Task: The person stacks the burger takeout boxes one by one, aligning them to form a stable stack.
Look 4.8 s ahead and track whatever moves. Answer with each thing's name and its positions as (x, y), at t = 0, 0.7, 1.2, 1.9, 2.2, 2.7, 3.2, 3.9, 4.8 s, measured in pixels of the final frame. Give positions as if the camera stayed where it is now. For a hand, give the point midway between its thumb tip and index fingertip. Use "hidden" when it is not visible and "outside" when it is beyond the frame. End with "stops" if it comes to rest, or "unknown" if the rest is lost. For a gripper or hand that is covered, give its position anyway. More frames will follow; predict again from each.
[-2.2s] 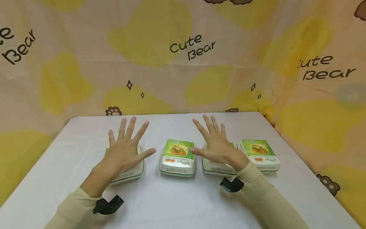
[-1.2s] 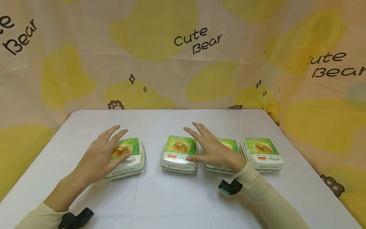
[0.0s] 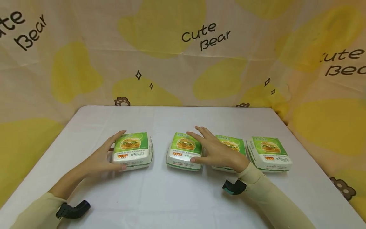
green and white burger box: (133, 151) (138, 141) (138, 143) (139, 143) (138, 143) (137, 143) (136, 145) (137, 150) (137, 151)
green and white burger box: (185, 151) (185, 151) (184, 151) (185, 143) (183, 139) (173, 133) (160, 129) (141, 129) (136, 131)
left hand: (124, 148) (124, 139) (126, 140) (125, 141) (126, 141) (126, 141) (125, 142) (125, 141) (127, 145)

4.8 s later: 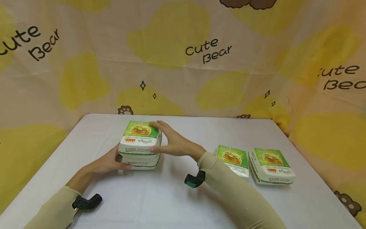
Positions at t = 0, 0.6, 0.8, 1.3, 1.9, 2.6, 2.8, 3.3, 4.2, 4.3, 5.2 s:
green and white burger box: (232, 162) (232, 162) (232, 162) (232, 162) (232, 162) (232, 162) (232, 162) (232, 162) (227, 161) (226, 161) (222, 158)
left hand: (130, 152) (129, 153) (130, 152) (128, 151) (115, 141) (113, 120) (114, 122) (117, 120) (120, 124) (122, 127) (124, 135)
right hand: (146, 137) (147, 135) (150, 132) (167, 132) (193, 135) (216, 142) (220, 143) (226, 151) (226, 159) (225, 159) (219, 156)

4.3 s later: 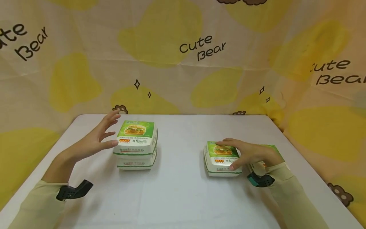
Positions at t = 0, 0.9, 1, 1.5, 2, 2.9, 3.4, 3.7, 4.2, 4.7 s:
green and white burger box: (223, 158) (218, 156) (218, 156) (219, 156) (217, 154) (214, 131) (202, 121) (190, 117) (179, 113) (163, 114)
left hand: (117, 127) (119, 135) stops
right hand: (221, 156) (215, 153) (216, 153) (219, 155) (218, 152) (218, 131) (206, 120) (194, 116) (182, 113) (166, 112)

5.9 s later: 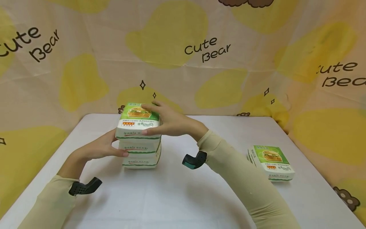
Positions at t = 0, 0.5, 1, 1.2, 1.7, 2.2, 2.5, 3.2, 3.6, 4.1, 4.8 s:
left hand: (129, 141) (129, 142) (130, 142) (130, 142) (129, 141) (125, 135) (121, 133) (115, 131) (112, 126) (109, 120) (106, 113)
right hand: (139, 119) (135, 119) (139, 120) (140, 121) (139, 121) (140, 121) (143, 119) (159, 116) (171, 115) (186, 121) (206, 124)

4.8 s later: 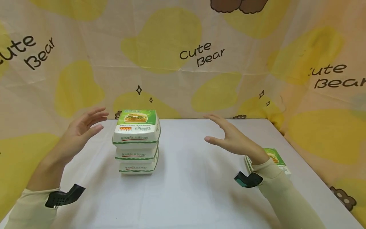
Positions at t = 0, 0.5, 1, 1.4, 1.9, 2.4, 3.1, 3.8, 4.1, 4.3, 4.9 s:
green and white burger box: (270, 163) (270, 163) (270, 163) (270, 163) (270, 163) (261, 163) (251, 162) (251, 163) (249, 162) (248, 161) (243, 154)
left hand: (101, 118) (103, 118) (105, 117) (108, 117) (110, 117) (113, 120) (120, 126) stops
right hand: (202, 127) (220, 128) (237, 129) (251, 137) (259, 152) (255, 155) (248, 156) (253, 159) (251, 158) (249, 157) (246, 148)

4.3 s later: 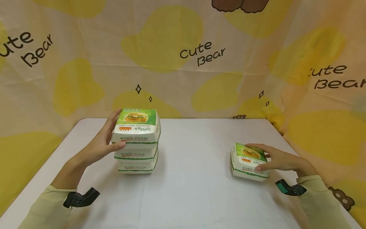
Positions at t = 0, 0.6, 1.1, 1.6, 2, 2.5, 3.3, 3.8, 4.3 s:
green and white burger box: (250, 162) (245, 154) (239, 145) (227, 134) (213, 127) (195, 118) (164, 106) (139, 105) (132, 106)
right hand: (249, 157) (246, 148) (240, 139) (228, 130) (215, 123) (198, 112) (165, 99) (140, 98) (132, 98)

